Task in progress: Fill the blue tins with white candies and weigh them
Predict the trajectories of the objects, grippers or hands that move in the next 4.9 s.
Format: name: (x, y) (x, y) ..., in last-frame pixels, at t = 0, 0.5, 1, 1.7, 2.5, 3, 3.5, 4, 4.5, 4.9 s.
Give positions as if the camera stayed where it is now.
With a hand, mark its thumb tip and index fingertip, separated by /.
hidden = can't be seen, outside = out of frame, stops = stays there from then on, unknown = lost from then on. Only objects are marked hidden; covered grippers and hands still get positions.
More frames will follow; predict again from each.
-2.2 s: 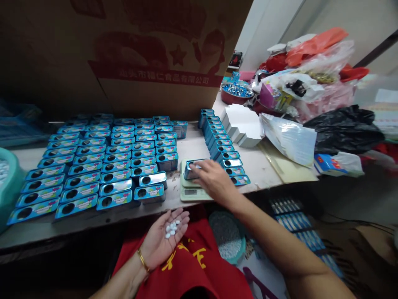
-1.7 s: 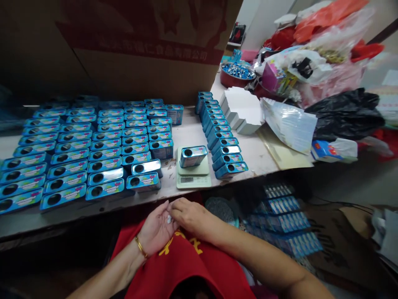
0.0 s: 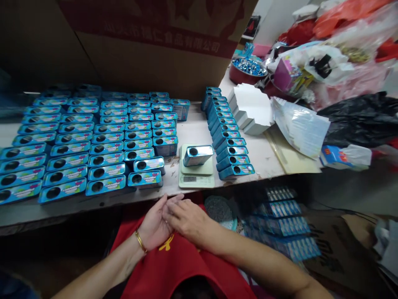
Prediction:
blue candy tin: (198, 154) (198, 154) (198, 154) (192, 123) (183, 112) stops
blue candy tin: (238, 171) (238, 171) (238, 171) (238, 171) (234, 170) (222, 167) (201, 158) stops
handful of white candies: hidden hidden (176, 217) (169, 210) (173, 209) (173, 220) (170, 220) (170, 217) (172, 217) (175, 222)
left hand: (170, 197)/(181, 196) (173, 199)/(185, 198) (176, 203)/(182, 204) (172, 201)/(177, 199) (176, 202)/(180, 199) (175, 209)/(180, 205) (173, 209)/(178, 206) (173, 209)/(179, 205) (173, 206)/(180, 204) (178, 211)/(187, 210)

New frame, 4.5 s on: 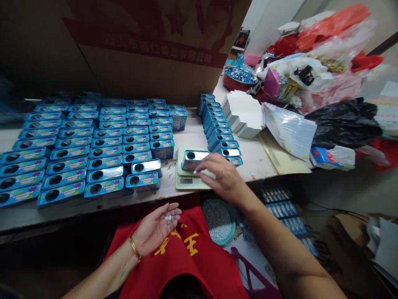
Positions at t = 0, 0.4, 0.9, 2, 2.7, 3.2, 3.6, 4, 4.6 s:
blue candy tin: (195, 159) (195, 159) (195, 159) (195, 159) (195, 159) (181, 125) stops
blue candy tin: (234, 161) (234, 161) (234, 161) (234, 161) (234, 161) (234, 161) (223, 159) (219, 165) (198, 164)
left hand: (170, 206)/(176, 205) (175, 211)/(183, 210) (173, 208)/(182, 207) (173, 209)/(183, 209) (172, 207)/(181, 207) (167, 201)/(174, 201) (171, 205)/(178, 203) (171, 210)/(179, 209) (170, 211)/(178, 210)
right hand: (197, 175)/(195, 174) (188, 223)/(186, 222) (208, 162)/(205, 162) (203, 166)/(196, 163) (201, 169)/(198, 149) (188, 125)/(185, 117) (225, 161)/(223, 156) (225, 168)/(223, 167) (222, 171)/(217, 165)

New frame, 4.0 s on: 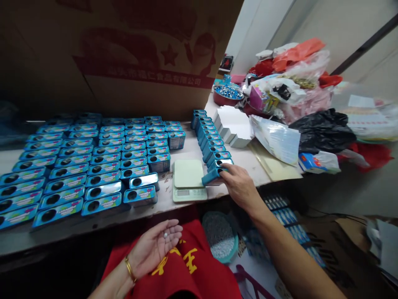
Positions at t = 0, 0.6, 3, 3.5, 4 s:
blue candy tin: (213, 175) (195, 175) stops
handful of white candies: hidden hidden outside outside (150, 245)
left hand: (169, 224)/(177, 222) (168, 225)/(176, 224) outside outside (159, 222)/(164, 222)

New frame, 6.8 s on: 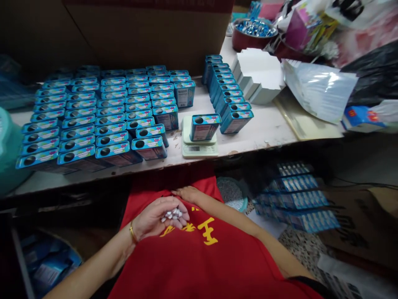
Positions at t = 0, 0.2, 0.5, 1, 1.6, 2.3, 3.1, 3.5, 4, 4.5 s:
handful of white candies: (173, 215) (175, 223) (169, 204) (167, 197) (170, 186) (175, 151) (175, 141) (174, 177) stops
left hand: (178, 203)/(185, 211) (181, 208)/(188, 217) (169, 193)/(176, 188) (173, 183)/(177, 182) (177, 175)/(180, 174) (177, 143)/(184, 138) (176, 131)/(182, 125) (179, 164)/(184, 163) stops

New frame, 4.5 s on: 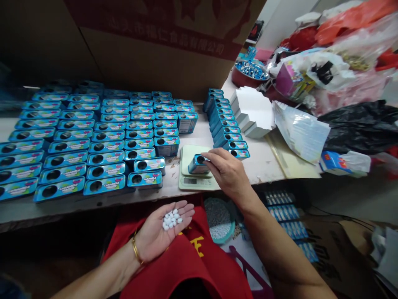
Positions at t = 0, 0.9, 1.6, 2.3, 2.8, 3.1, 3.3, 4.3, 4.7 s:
blue candy tin: (203, 163) (203, 163) (203, 163) (203, 163) (203, 163) (203, 163) (203, 163) (203, 152) (187, 128)
handful of white candies: (172, 219) (173, 224) (174, 224) (174, 224) (173, 223) (173, 224) (172, 223) (166, 218) (163, 215)
left hand: (177, 206)/(185, 202) (181, 208)/(182, 212) (180, 210)/(186, 208) (180, 211)/(186, 209) (177, 206)/(186, 205) (178, 208)/(187, 207) (177, 208)/(185, 206) (173, 204)/(180, 202) (169, 203)/(175, 199)
right hand: (205, 165)/(198, 159) (181, 230)/(176, 226) (214, 164)/(205, 158) (218, 172)/(212, 169) (189, 226)/(181, 218) (183, 234)/(183, 233) (185, 232)/(184, 232) (207, 154)/(205, 144) (193, 126)/(191, 115)

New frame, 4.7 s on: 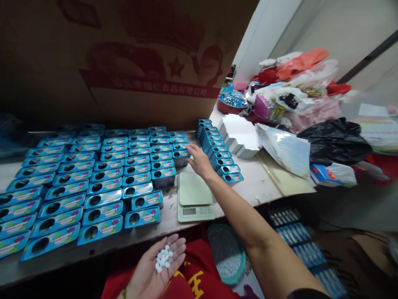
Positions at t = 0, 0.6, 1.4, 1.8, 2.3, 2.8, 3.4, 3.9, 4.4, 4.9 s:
blue candy tin: (232, 179) (225, 186) (201, 189) (201, 189) (201, 189) (199, 191) (202, 191) (202, 191) (202, 191) (198, 194)
handful of white candies: (164, 258) (171, 266) (170, 271) (173, 268) (173, 264) (171, 264) (170, 264) (169, 271) (170, 273) (170, 243)
left hand: (169, 242)/(175, 237) (178, 247)/(184, 241) (176, 242)/(186, 238) (180, 243)/(185, 248) (178, 243)/(188, 241) (175, 242)/(185, 240) (174, 242)/(184, 239) (176, 243)/(186, 245) (178, 247)/(184, 247) (171, 226)/(178, 223)
right hand: (188, 157)/(185, 147) (229, 190)/(227, 187) (179, 276)/(170, 264) (181, 274)/(174, 268) (206, 191)/(200, 190) (199, 187)/(193, 186) (193, 220)/(185, 219) (177, 277)/(172, 270) (181, 270)/(173, 263) (204, 201)/(203, 186)

